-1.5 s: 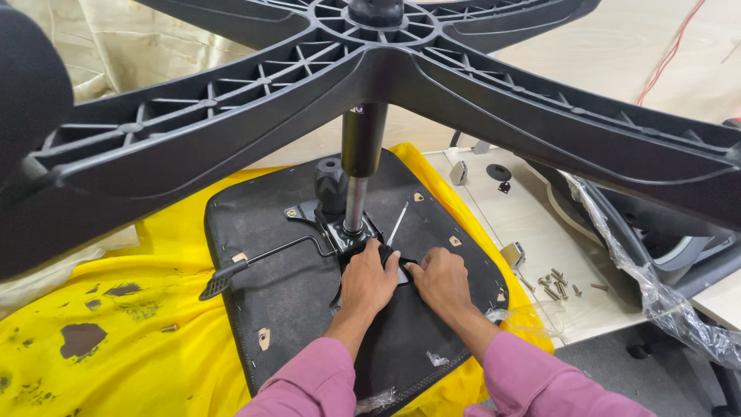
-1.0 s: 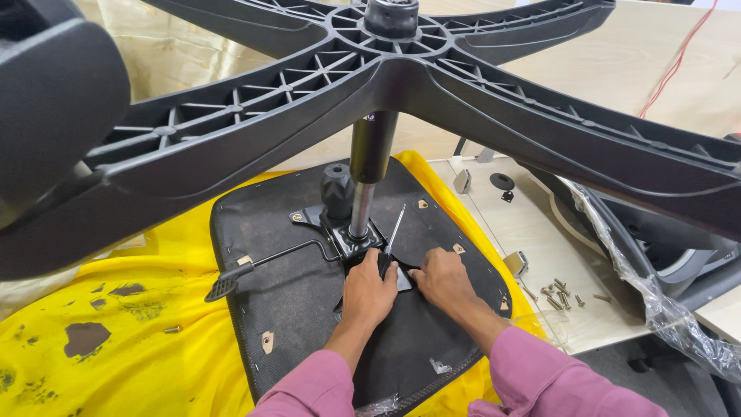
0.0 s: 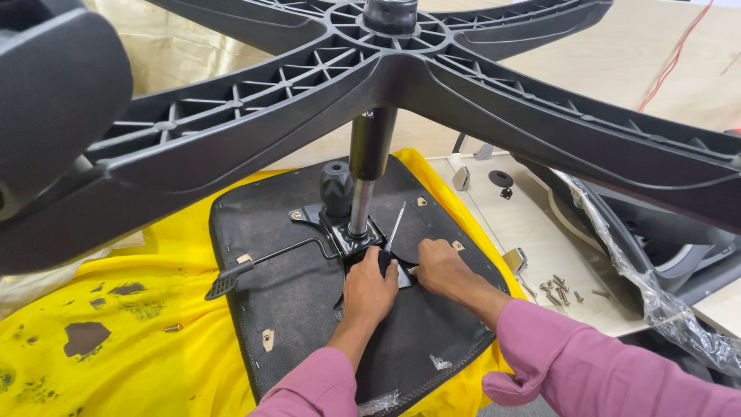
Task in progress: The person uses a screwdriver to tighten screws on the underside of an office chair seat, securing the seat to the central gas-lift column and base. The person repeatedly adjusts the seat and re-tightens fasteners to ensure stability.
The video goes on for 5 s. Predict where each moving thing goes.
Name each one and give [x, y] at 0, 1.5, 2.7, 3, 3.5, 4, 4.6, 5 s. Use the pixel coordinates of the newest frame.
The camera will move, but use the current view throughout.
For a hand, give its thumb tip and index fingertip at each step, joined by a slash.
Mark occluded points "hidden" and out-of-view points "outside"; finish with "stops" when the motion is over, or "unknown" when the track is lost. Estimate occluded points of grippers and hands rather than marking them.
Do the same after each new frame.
left hand: [394, 261]/[381, 260] [395, 262]/[381, 258] [408, 284]/[393, 250] stops
right hand: [410, 270]/[426, 259] [414, 275]/[433, 279] [419, 278]/[422, 271] [412, 277]/[416, 271] [414, 274]/[422, 268] [417, 274]/[429, 274] stops

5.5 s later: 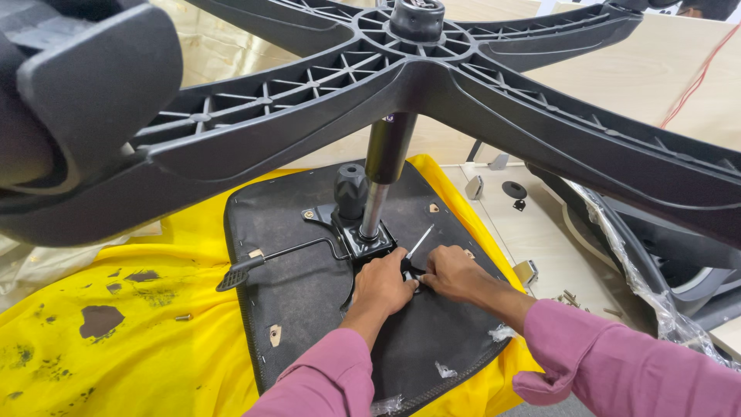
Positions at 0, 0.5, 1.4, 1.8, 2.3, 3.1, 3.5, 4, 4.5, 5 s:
right hand: [425, 280]/[435, 278] [428, 281]/[432, 276] [421, 275]/[438, 270] [422, 278]/[437, 269] [424, 276]/[440, 264] [425, 277]/[434, 272] [426, 278]/[439, 279] [423, 275]/[438, 275] [425, 279]/[436, 276] [427, 279]/[432, 270]

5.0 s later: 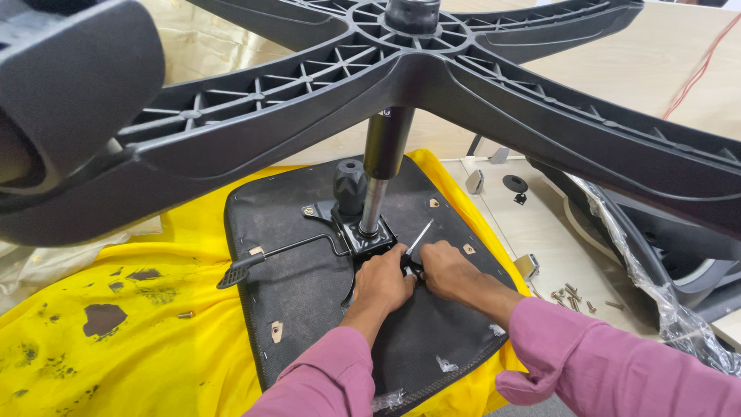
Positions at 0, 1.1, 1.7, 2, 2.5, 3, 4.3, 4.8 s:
black-handled screwdriver: [410, 250] [410, 251] [434, 255] [480, 223] [464, 218] [454, 220] [443, 217] [448, 226]
left hand: [413, 282]/[402, 249] [412, 280]/[402, 250] [419, 219]/[431, 239] [430, 265]/[427, 249] [426, 280]/[426, 270] [426, 276]/[421, 271] [460, 225]/[459, 207] [460, 230]/[455, 213]
right hand: [426, 275]/[431, 266] [426, 278]/[426, 271] [442, 260]/[422, 207] [461, 227]/[467, 227] [456, 224]/[491, 163] [446, 225]/[476, 171] [449, 197]/[450, 168] [456, 201]/[452, 183]

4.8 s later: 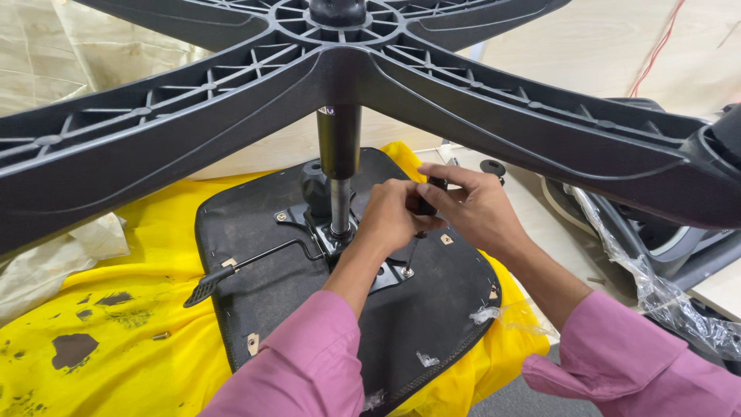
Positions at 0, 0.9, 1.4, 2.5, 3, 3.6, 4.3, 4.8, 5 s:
black-handled screwdriver: [423, 220] [423, 218] [419, 219] [419, 214] [422, 216] [424, 217] [437, 229] [459, 304] [455, 303]
left hand: [436, 223]/[430, 205] [439, 226]/[432, 216] [432, 231]/[419, 214] [425, 231]/[409, 216] [430, 228]/[412, 210] [439, 231]/[426, 198] [404, 259]/[398, 237] [400, 275]/[403, 269] [399, 275]/[398, 270]
right hand: [426, 194]/[422, 176] [424, 197]/[419, 174] [417, 206]/[420, 181] [415, 201]/[420, 179] [410, 200]/[416, 172] [425, 198]/[422, 174] [431, 207]/[442, 198] [466, 317]/[469, 305] [463, 322]/[469, 310]

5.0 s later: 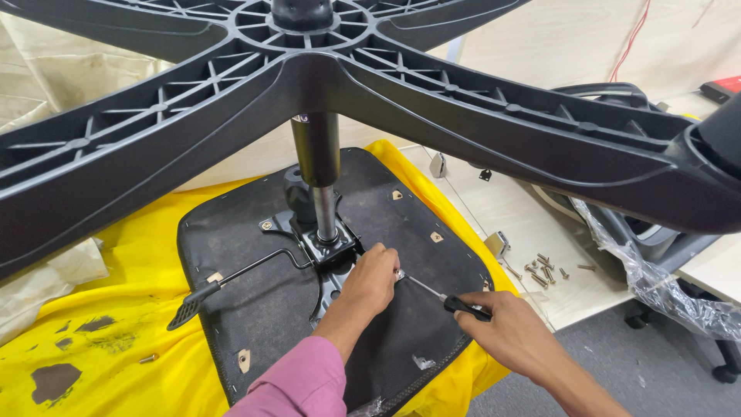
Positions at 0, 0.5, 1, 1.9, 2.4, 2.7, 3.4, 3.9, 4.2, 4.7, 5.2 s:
black-handled screwdriver: [452, 302] [440, 313] [438, 321] [461, 264] [436, 240] [431, 234] [428, 228] [423, 230] [425, 227] [422, 222] [414, 219]
left hand: [394, 275]/[393, 270] [390, 272]/[393, 269] [393, 276]/[394, 270] [399, 274]/[393, 269] [400, 272]/[398, 269] [397, 276]/[395, 269] [383, 229]/[388, 266] [369, 229]/[390, 267] [372, 238]/[398, 267] [374, 240]/[393, 263] [368, 237]/[391, 267]
right hand: [460, 321]/[466, 308] [445, 330]/[448, 304] [443, 342]/[448, 316] [477, 267]/[494, 246] [433, 228]/[449, 192] [431, 222]/[446, 185] [428, 217]/[438, 179] [423, 215]/[446, 186] [423, 208]/[445, 183] [415, 183]/[431, 167] [407, 194]/[421, 166]

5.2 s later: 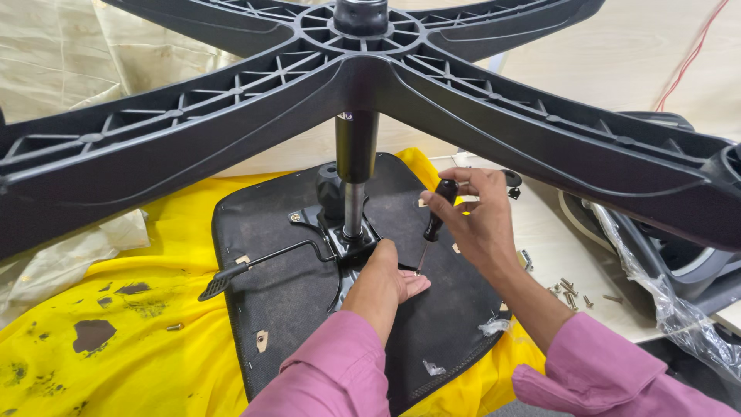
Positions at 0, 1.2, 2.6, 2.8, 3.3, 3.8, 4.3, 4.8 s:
left hand: [386, 240]/[406, 272] [395, 251]/[408, 270] [391, 247]/[410, 271] [391, 245]/[408, 267] [412, 277]/[411, 273] [417, 276]/[410, 268] [413, 280]/[412, 271] [419, 279]/[411, 272]

